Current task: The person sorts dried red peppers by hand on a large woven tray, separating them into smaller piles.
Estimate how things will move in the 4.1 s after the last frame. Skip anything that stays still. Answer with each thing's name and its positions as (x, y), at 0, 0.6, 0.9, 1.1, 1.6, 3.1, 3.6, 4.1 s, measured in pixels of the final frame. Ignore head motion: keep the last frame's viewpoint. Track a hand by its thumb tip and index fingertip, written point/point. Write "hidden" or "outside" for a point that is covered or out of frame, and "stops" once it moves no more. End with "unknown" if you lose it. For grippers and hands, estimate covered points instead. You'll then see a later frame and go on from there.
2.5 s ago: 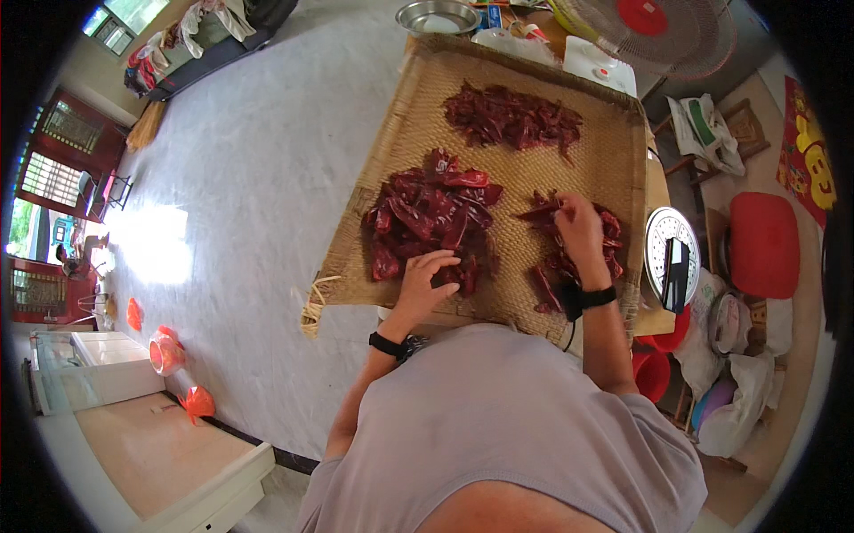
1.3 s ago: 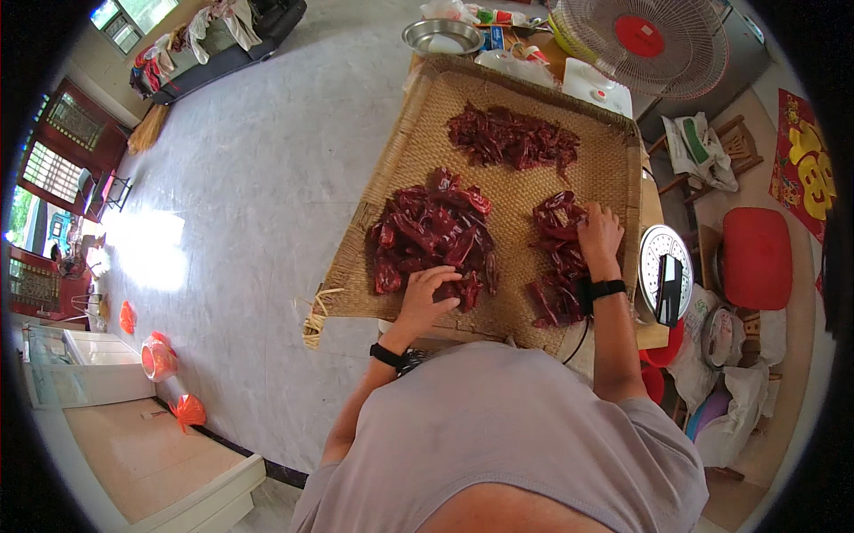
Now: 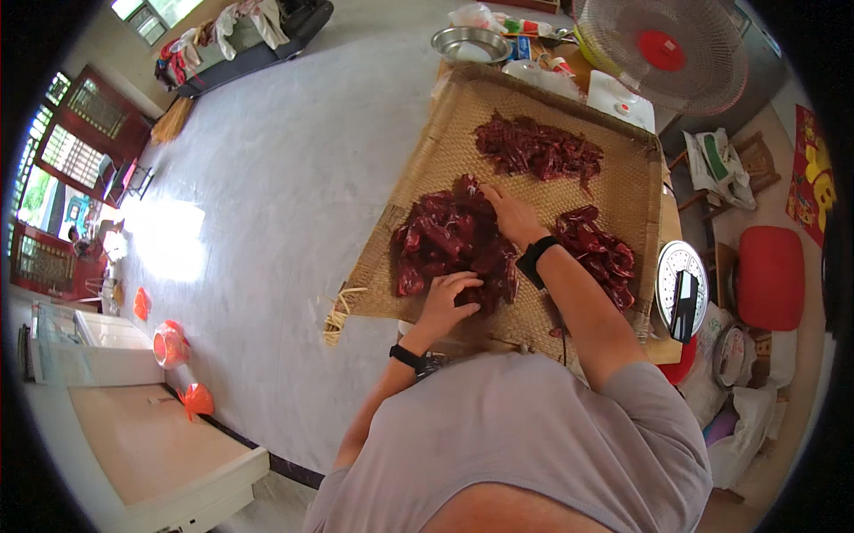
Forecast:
long dark red dried pepper: hidden hidden hidden hidden hidden (449, 285) (468, 269) (473, 281)
left hand: (476, 306)/(477, 280) (472, 307)/(476, 281) (477, 305)/(478, 272) (475, 304)/(478, 273) (474, 303)/(475, 273) (463, 288)/(460, 278) (450, 263)/(445, 259) (455, 275)/(453, 267)
right hand: (502, 207)/(488, 184) (583, 232)/(586, 213) (512, 253)/(519, 239) (513, 251)/(521, 241) (537, 252)/(532, 230) (593, 260)/(600, 241) (495, 287)/(494, 266) (496, 282)/(489, 275)

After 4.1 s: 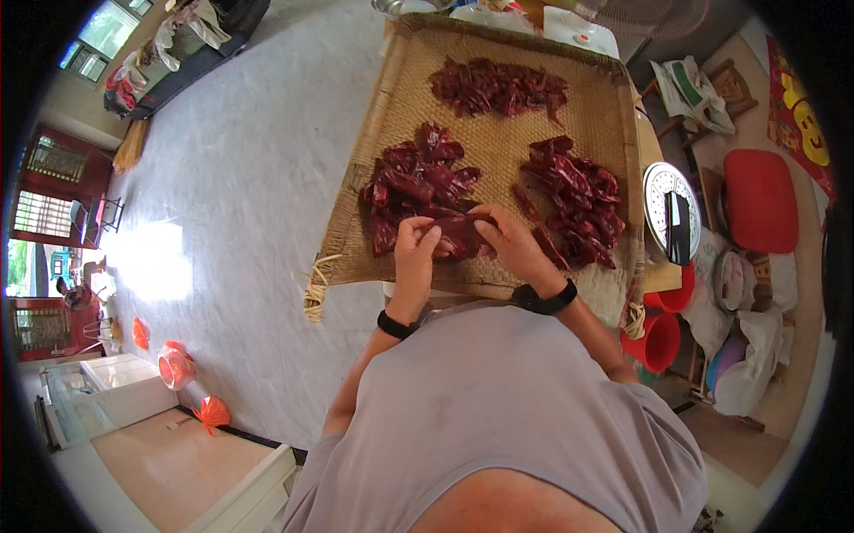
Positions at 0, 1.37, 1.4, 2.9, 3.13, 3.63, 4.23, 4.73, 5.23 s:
long dark red dried pepper: (455, 228) (486, 221) (502, 216) (525, 205) (525, 205) hidden hidden hidden hidden
small dried red pepper: hidden hidden hidden (473, 215) (476, 215) (509, 224) (573, 227) hidden hidden
pointed dark red dried pepper: hidden hidden hidden hidden hidden hidden (472, 175) (491, 180) (521, 215)
left hand: (433, 223)/(431, 216) (452, 240)/(454, 216) (454, 239)/(456, 217) (478, 225)/(479, 206) (468, 213)/(471, 193) (491, 226)/(495, 209) (491, 197)/(480, 181) (485, 187)/(482, 184) (486, 223)/(488, 214)
right hand: (478, 223)/(470, 218) (499, 239)/(496, 221) (514, 234)/(511, 215) (571, 222)/(577, 207) (550, 229)/(550, 217) (520, 234)/(521, 217) (569, 224)/(576, 211) (573, 227)/(580, 211) (537, 207)/(531, 200)

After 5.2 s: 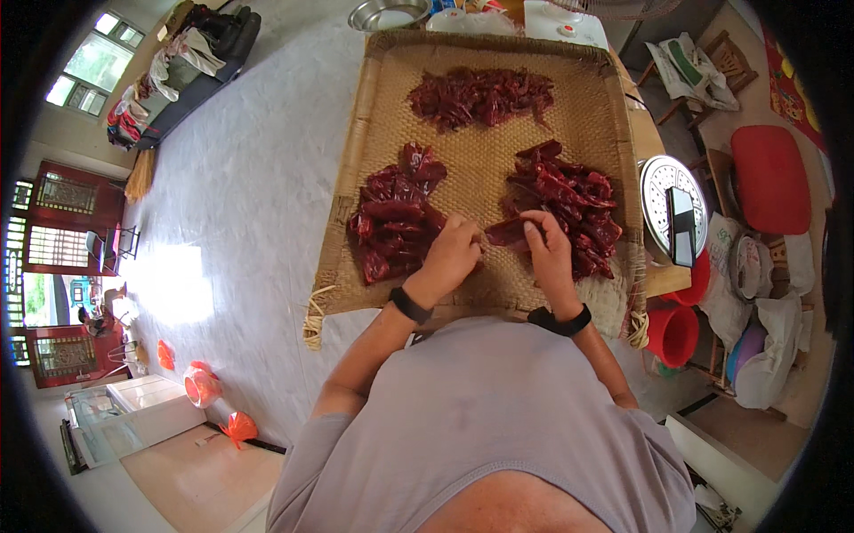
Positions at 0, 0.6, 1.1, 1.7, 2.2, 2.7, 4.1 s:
pointed dark red dried pepper: (507, 232) (590, 223) hidden hidden hidden hidden hidden
thin dried red pepper: hidden hidden (437, 170) (478, 177) hidden hidden hidden
shiny tapered dried pepper: hidden hidden hidden hidden (413, 155) (446, 162) (459, 206)
left hand: (474, 242)/(476, 232) (480, 229)/(480, 221) (464, 197)/(458, 185) (466, 194)/(465, 187) (436, 182)/(429, 170) (438, 179)/(445, 156) (465, 233)/(472, 232)
right hand: (523, 223)/(517, 215) (588, 217)/(597, 205) (566, 213)/(565, 200) (559, 226)/(563, 204) (574, 206)/(572, 191) (572, 223)/(579, 200) (558, 225)/(565, 206)

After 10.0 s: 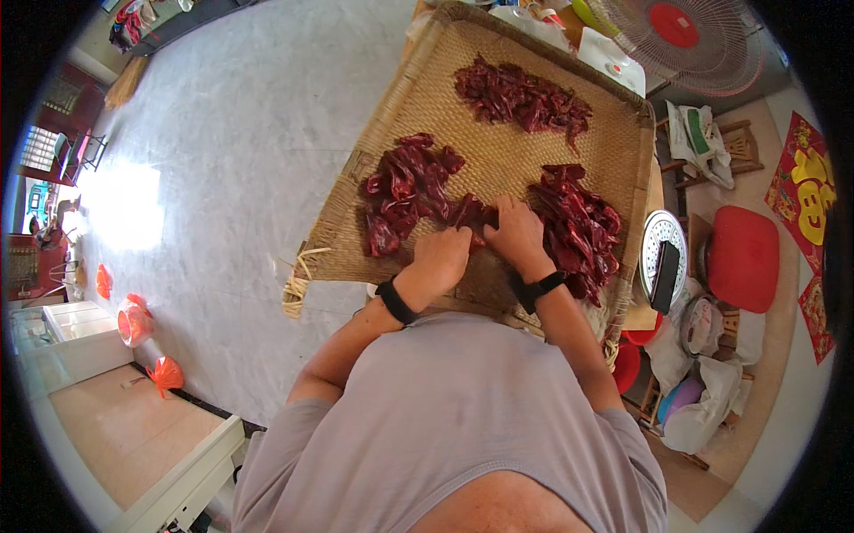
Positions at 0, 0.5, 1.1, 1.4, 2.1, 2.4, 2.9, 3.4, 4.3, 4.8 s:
plump dark red dried pepper: (466, 213) (469, 209) (476, 224) (523, 213) (514, 218) (514, 218) hidden hidden hidden hidden
short dried red pepper: hidden hidden hidden hidden hidden (445, 207) (491, 233) (564, 244) hidden hidden
curved dried red pepper: hidden hidden hidden hidden hidden hidden hidden hidden (466, 202) (454, 185)
left hand: (462, 250)/(459, 239) (454, 245)/(458, 235) (447, 234)/(451, 222) (424, 251)/(424, 235) (456, 246)/(457, 220) (434, 212)/(440, 194) (471, 227)/(472, 216) (458, 204)/(457, 173) (461, 219)/(464, 205) (432, 236)/(436, 222)
right hand: (487, 223)/(496, 203) (539, 229)/(551, 208) (495, 233)/(487, 212) (540, 226)/(543, 209) (523, 235)/(528, 225) (556, 241)/(562, 227) (491, 248)/(499, 220) (558, 246)/(571, 230) (507, 237)/(515, 218) (538, 209)/(543, 197)

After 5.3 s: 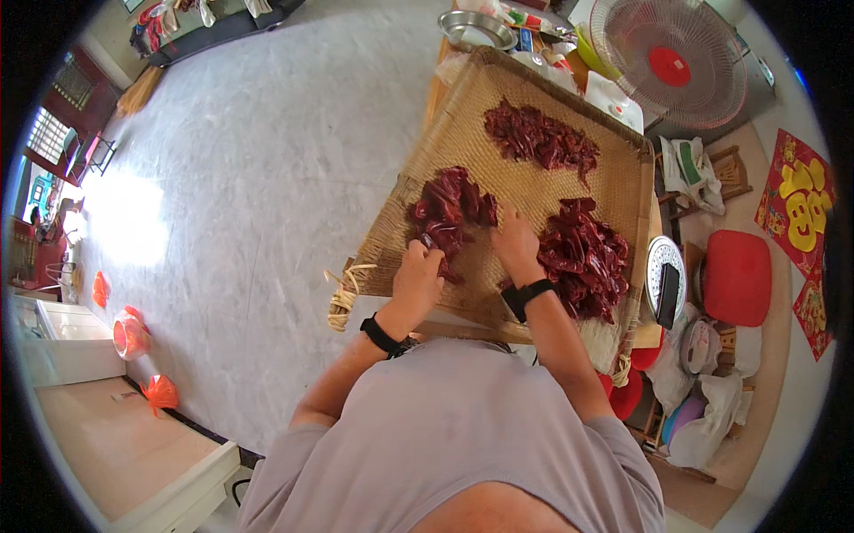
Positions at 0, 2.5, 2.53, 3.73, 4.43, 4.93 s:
flat dark red dried pepper: hidden (480, 268) (480, 268) (513, 224) stops
left hand: (440, 275)/(439, 251) (479, 270)/(473, 236) (480, 270)/(473, 236) (421, 253)/(410, 236) (415, 248)/(405, 236) (414, 247)/(395, 228)
right hand: (496, 223)/(506, 203) (574, 235)/(581, 230) (563, 238)/(569, 232) (488, 254)/(486, 240) (459, 259)/(456, 239) (458, 251)/(457, 230)

